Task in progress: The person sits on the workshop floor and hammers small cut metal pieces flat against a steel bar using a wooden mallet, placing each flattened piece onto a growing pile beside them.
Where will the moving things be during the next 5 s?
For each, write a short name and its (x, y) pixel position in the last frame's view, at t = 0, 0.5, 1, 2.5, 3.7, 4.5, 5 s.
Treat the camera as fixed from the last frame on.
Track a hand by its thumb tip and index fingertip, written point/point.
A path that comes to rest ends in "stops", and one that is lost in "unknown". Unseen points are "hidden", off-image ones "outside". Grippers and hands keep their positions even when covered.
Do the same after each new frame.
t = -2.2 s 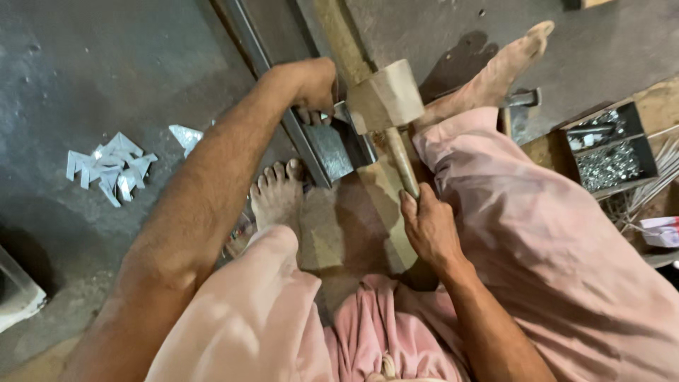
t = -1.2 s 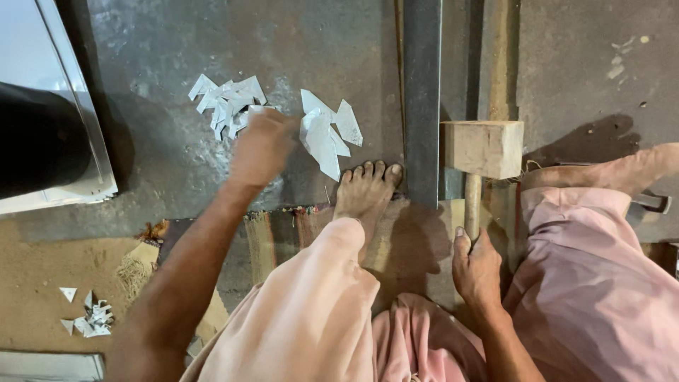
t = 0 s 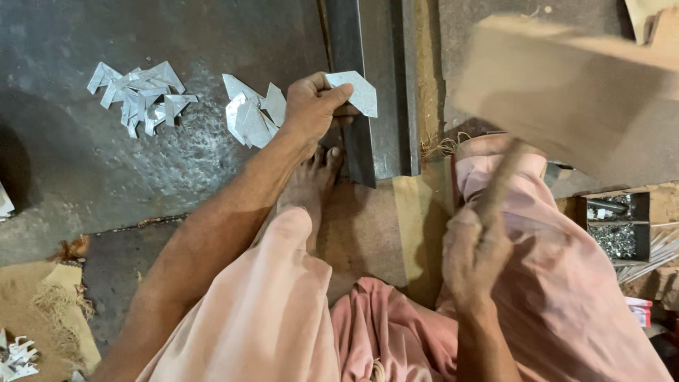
wooden mallet: (557, 95) (649, 137) (609, 146) (472, 111) (476, 113) (454, 110) (453, 97)
small cut sheet-metal piece: (355, 91) (356, 92) (353, 92) (407, 57) (399, 110) (364, 114) (366, 113)
left hand: (348, 87)/(348, 91) (347, 88)/(347, 95) (344, 89)/(345, 94) (397, 69)/(400, 45) (382, 110)/(385, 105) (354, 119)/(361, 112) (354, 120)/(362, 113)
right hand: (467, 218)/(460, 222) (490, 225)/(475, 228) (469, 210)/(446, 210) (437, 201)/(427, 216) (440, 206)/(440, 210) (435, 206)/(435, 214) (435, 212)/(431, 225)

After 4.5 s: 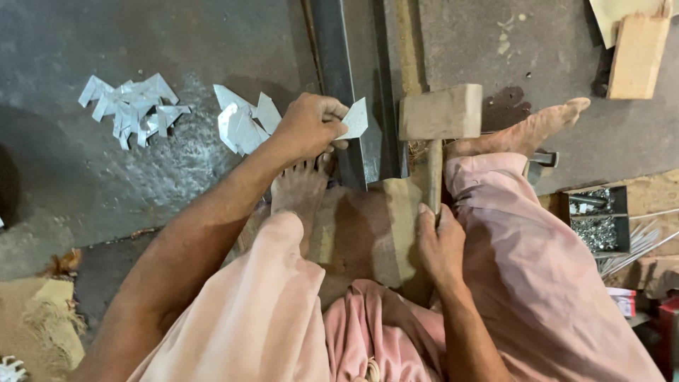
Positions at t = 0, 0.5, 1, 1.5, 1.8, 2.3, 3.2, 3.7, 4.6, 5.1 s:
wooden mallet: (439, 115) (438, 102) (469, 115) (396, 119) (568, 111) (526, 122) (486, 110) (432, 119) (471, 128) (394, 128)
small cut sheet-metal piece: (353, 120) (355, 119) (353, 120) (350, 124) (352, 117) (349, 119) (380, 106) (375, 114) (401, 106) (162, 120)
left hand: (344, 125)/(351, 118) (344, 126)/(352, 119) (345, 126)/(350, 118) (334, 91)/(328, 80) (334, 94)/(330, 77) (331, 95)/(328, 79) (365, 120)/(369, 106) (367, 122)/(363, 121) (388, 106)/(389, 101) (166, 134)/(156, 111)
right hand: (425, 207)/(425, 215) (426, 213)/(422, 225) (422, 213)/(419, 221) (399, 217)/(406, 216) (459, 218)/(442, 222) (442, 194)/(422, 215) (447, 201)/(438, 220) (436, 214)/(439, 213) (434, 217)/(437, 219) (391, 211)/(400, 206)

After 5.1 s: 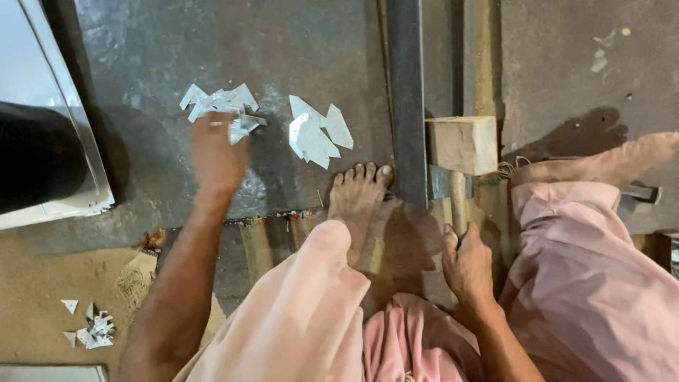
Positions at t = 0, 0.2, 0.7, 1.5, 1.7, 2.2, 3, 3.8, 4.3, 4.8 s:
wooden mallet: (462, 145) (466, 144) (467, 143) (519, 131) (655, 103) (495, 142) (483, 143) outside (653, 118) outside
small cut sheet-metal piece: (311, 140) (311, 140) (356, 135) (412, 113) (412, 112) stops
left hand: (246, 139)/(240, 118) (307, 157)/(321, 147) (351, 137)/(352, 135) (405, 109)/(409, 114) (404, 110)/(408, 114) (406, 109)/(408, 109) stops
right hand: (450, 231)/(460, 227) (450, 231)/(460, 230) (452, 229)/(460, 230) (479, 229)/(478, 233) (532, 239)/(520, 244) (480, 234)/(483, 235) (473, 235)/(470, 241) (541, 249)/(533, 234) (555, 244)/(534, 252) (527, 228)/(500, 239)

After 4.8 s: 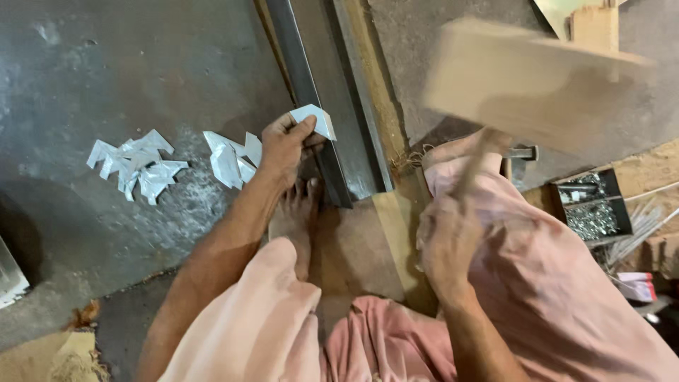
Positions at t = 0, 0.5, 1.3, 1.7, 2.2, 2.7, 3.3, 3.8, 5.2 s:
wooden mallet: (525, 87) (369, 105) (445, 149) (415, 125) (456, 127) (412, 130) (407, 137) (525, 97) (421, 128)
small cut sheet-metal piece: (317, 120) (314, 118) (368, 109) (364, 136) (364, 136) (367, 139) (325, 137) (337, 149) (335, 151)
left hand: (313, 119)/(316, 119) (312, 120)/(312, 125) (356, 115)/(358, 97) (346, 137)/(347, 130) (350, 136)/(350, 130) (354, 137)/(358, 131) (316, 151)/(314, 117) (325, 158)/(331, 147) (327, 161)/(329, 158)
right hand: (433, 203)/(418, 218) (389, 183)/(390, 190) (433, 239)/(429, 245) (404, 214)/(405, 215) (415, 216)/(418, 213) (411, 220)/(415, 218) (409, 223)/(416, 224) (466, 225)/(449, 240) (444, 205)/(427, 221)

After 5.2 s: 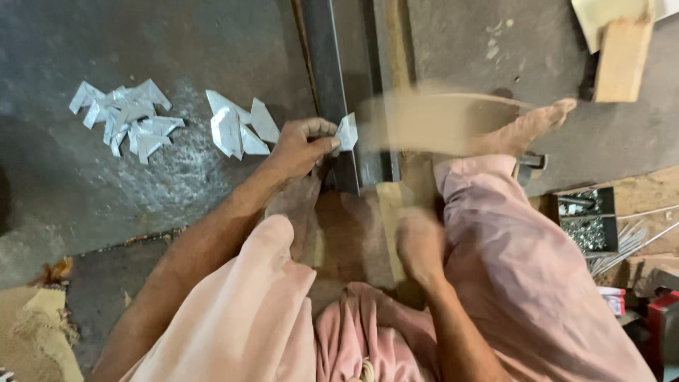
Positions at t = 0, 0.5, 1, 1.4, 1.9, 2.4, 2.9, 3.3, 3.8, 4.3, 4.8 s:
wooden mallet: (440, 122) (428, 48) (332, 125) (385, 82) (473, 163) (463, 144) (442, 123) (481, 152) (419, 137) (385, 147) (390, 145)
small cut sheet-metal piece: (346, 133) (347, 132) (352, 139) (350, 135) (349, 141) (385, 126) (369, 131) (370, 137) (377, 136) (142, 126) hidden
left hand: (337, 143)/(339, 139) (338, 139)/(340, 137) (344, 140)/(341, 134) (341, 150)/(334, 119) (327, 166)/(355, 130) (368, 126)/(370, 120) (357, 129)/(354, 132) (357, 132)/(351, 136) (368, 130)/(368, 130) (138, 130)/(119, 110) (216, 129)/(221, 122)
right hand: (451, 204)/(431, 217) (444, 188)/(453, 191) (421, 189)/(454, 182) (442, 196)/(459, 191) (442, 241)/(431, 260) (438, 232)/(434, 241) (430, 226)/(433, 230) (440, 224)/(441, 218) (416, 224)/(425, 229) (388, 222)/(396, 222) (391, 225)/(402, 218)

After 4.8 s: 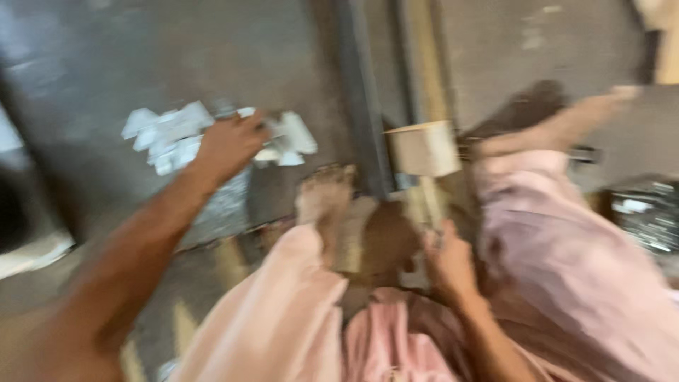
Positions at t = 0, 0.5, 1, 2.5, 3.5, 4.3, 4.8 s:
wooden mallet: (423, 149) (419, 146) (597, 107) (488, 101) (446, 122) (465, 101) (494, 120)
small cut sheet-metal piece: (265, 133) (329, 120) (364, 115) (357, 116) (356, 115) (398, 117) (402, 118)
left hand: (253, 143)/(257, 137) (320, 120)/(323, 124) (354, 112)/(361, 117) (352, 117)/(356, 119) (349, 113)/(353, 117) (385, 115)/(386, 109) (392, 116)/(394, 108)
right hand: (428, 231)/(439, 223) (431, 230)/(441, 221) (499, 232)/(484, 239) (461, 209)/(447, 209) (449, 205)/(437, 224) (442, 205)/(445, 204) (450, 208)/(453, 210)

